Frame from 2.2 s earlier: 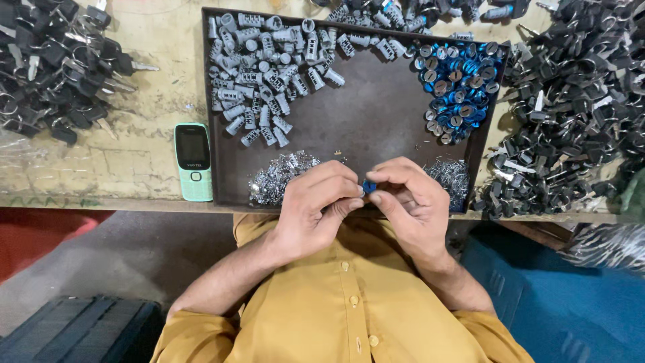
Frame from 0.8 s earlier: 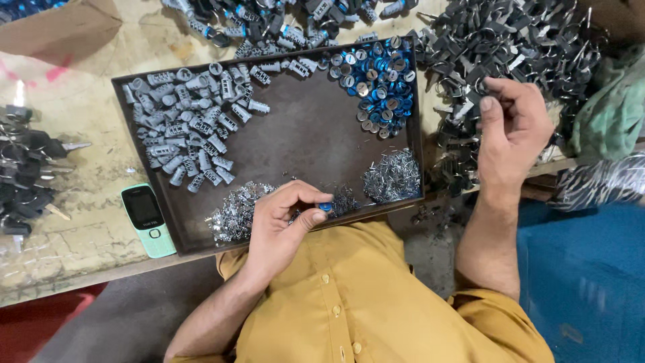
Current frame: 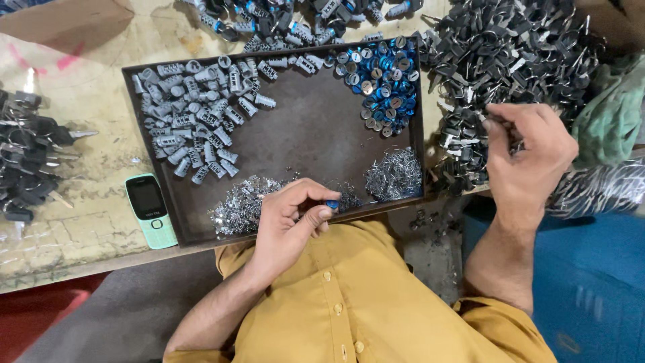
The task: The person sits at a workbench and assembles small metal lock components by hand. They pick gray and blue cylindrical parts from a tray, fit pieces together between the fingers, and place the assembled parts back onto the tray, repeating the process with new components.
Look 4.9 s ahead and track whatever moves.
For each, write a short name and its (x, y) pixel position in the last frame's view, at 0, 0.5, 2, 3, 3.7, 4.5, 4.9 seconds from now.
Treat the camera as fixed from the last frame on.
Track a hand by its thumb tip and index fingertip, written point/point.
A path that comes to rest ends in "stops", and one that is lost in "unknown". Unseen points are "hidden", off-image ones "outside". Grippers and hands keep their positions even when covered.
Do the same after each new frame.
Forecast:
gray lock cylinder: (324, 205) (326, 205) (300, 201) (323, 219) (309, 177) (293, 127) (293, 127)
blue lock cap: (332, 204) (335, 205) (312, 198) (329, 219) (313, 230) (302, 121) (302, 121)
pair of black-headed keys on a ring: (494, 119) (459, 160) (330, 193) (349, 210) (326, 220) (319, 109) (319, 109)
left hand: (329, 207)/(335, 199) (330, 212)/(334, 200) (290, 203)/(285, 190) (295, 216)/(311, 215) (285, 237)/(285, 225) (232, 191)/(228, 184) (216, 201)/(213, 198)
right hand: (492, 125)/(495, 108) (438, 169)/(447, 151) (329, 190)/(306, 179) (290, 248)/(313, 213) (296, 229)/(288, 197) (263, 164)/(257, 155) (251, 177)/(241, 172)

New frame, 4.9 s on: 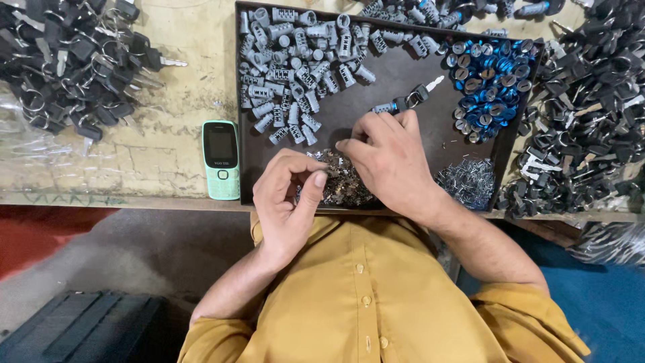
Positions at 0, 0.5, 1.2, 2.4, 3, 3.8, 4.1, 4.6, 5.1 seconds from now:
tiny metal lock shutter: hidden (376, 212) hidden hidden hidden (419, 202) (421, 199) (420, 199) hidden
left hand: (323, 173)/(319, 170) (371, 214)/(367, 214) (393, 211)/(387, 211) (386, 210)/(380, 210) (387, 211)/(381, 211) (415, 199)/(411, 202) (412, 199)/(413, 203) (415, 198)/(413, 203) (407, 192)/(401, 196)
right hand: (349, 155)/(343, 148) (374, 216)/(387, 209) (459, 162)/(467, 154) (457, 163)/(462, 154) (452, 159)/(450, 151) (421, 201)/(429, 198) (425, 196)/(435, 197) (423, 201)/(430, 194) (489, 158)/(499, 153)

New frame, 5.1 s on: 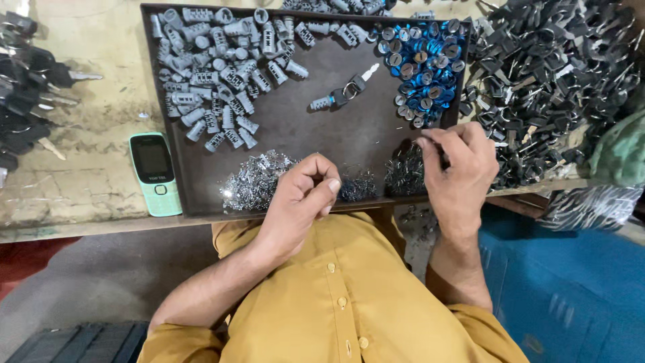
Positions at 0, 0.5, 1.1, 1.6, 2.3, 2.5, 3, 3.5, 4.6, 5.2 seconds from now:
gray lock cylinder: (296, 70) (296, 70) (296, 70) (296, 70) (296, 70) (296, 70) (296, 70) (309, 159) (326, 185) (329, 170)
left hand: (338, 183)/(334, 188) (337, 186)/(334, 189) (332, 179)/(333, 186) (330, 183)/(335, 186) (333, 182)/(334, 186) (334, 179)/(332, 182) (278, 168)/(275, 175) (270, 168)/(268, 175) (319, 189)/(301, 190) (315, 179)/(317, 169)
right hand: (421, 139)/(428, 132) (399, 131)/(406, 128) (340, 186)/(350, 184) (342, 187)/(352, 184) (338, 183)/(352, 178) (340, 181)/(354, 177) (299, 82)/(305, 53) (292, 164)/(282, 139) (342, 179)/(319, 168) (326, 178)/(329, 153)

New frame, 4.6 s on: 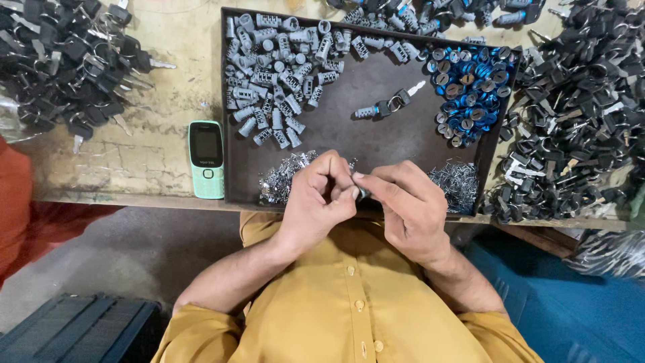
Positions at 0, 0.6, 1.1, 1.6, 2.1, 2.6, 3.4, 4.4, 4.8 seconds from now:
pair of black-headed keys on a ring: (396, 102) (396, 102) (396, 102) (396, 102) (396, 102) (396, 102) (396, 102) (372, 198) (370, 200)
gray lock cylinder: (360, 193) (364, 181) (322, 197) (335, 201) (352, 196) (369, 190) (338, 177) (343, 192) (345, 198)
blue lock cap: hidden hidden hidden hidden (434, 124) (380, 187) (348, 176) (355, 195) (357, 204)
left hand: (357, 195)/(341, 193) (356, 184)/(360, 175) (340, 182)/(342, 174) (359, 191)/(358, 185) (366, 191)/(360, 184) (372, 200)/(366, 192) (345, 179)/(348, 172) (356, 206)/(368, 192) (345, 200)/(334, 163)
right hand: (381, 188)/(362, 174) (364, 185)/(371, 162) (425, 69)/(434, 64) (433, 68)/(436, 58) (442, 122)/(450, 109) (385, 193)/(384, 178) (391, 161)/(403, 118) (378, 203)/(387, 182) (376, 186)/(371, 164)

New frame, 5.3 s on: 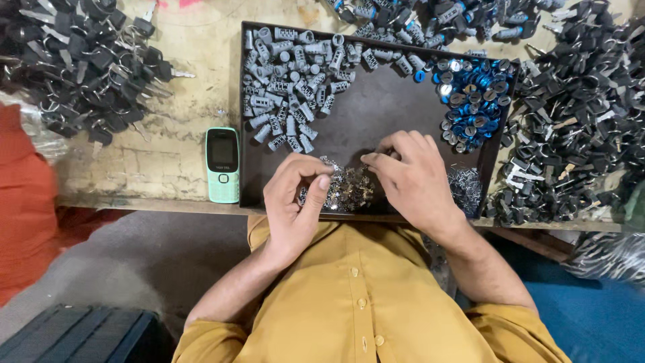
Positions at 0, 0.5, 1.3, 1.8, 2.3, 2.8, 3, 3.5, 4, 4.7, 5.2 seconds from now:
tiny metal lock shutter: hidden (379, 202) hidden hidden (413, 204) (412, 205) (412, 207) hidden hidden hidden (405, 195)
left hand: (327, 176)/(326, 173) (372, 203)/(371, 197) (379, 204)/(374, 207) (382, 210)/(374, 210) (406, 203)/(401, 206) (406, 203)/(403, 205) (405, 209)/(398, 206) (401, 202)/(396, 203) (402, 201)/(398, 203) (406, 207)/(399, 211) (397, 191)/(396, 195)
right hand: (371, 168)/(363, 158) (381, 202)/(389, 197) (431, 172)/(437, 166) (434, 164)/(442, 164) (419, 206)/(420, 205) (418, 205)/(420, 204) (413, 208)/(418, 205) (464, 180)/(461, 175) (463, 163)/(463, 155) (458, 167)/(462, 163) (406, 199)/(417, 195)

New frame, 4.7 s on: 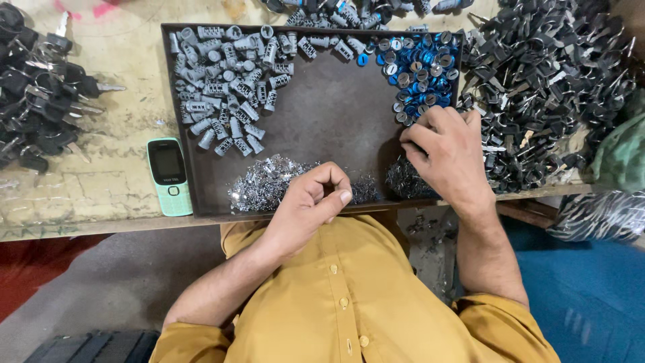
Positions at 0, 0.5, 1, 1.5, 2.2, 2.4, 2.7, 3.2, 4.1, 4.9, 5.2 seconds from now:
gray lock cylinder: hidden hidden hidden hidden (297, 166) (311, 175) (321, 182) stops
left hand: (349, 195)/(342, 200) (334, 179)/(336, 184) (327, 179)/(325, 181) (280, 165)/(277, 172) (276, 167)/(275, 174) (295, 176)/(291, 180) (306, 180)/(301, 183) (317, 192)/(300, 192) (307, 180)/(304, 183) (309, 187)/(299, 188) (310, 185)/(299, 189)
right hand: (405, 146)/(407, 141) (345, 186)/(354, 181) (335, 185)/(344, 179) (321, 94)/(320, 76) (302, 167)/(290, 150) (319, 171)/(305, 159) (329, 171)/(316, 167) (336, 180)/(317, 174) (332, 177)/(320, 170) stops

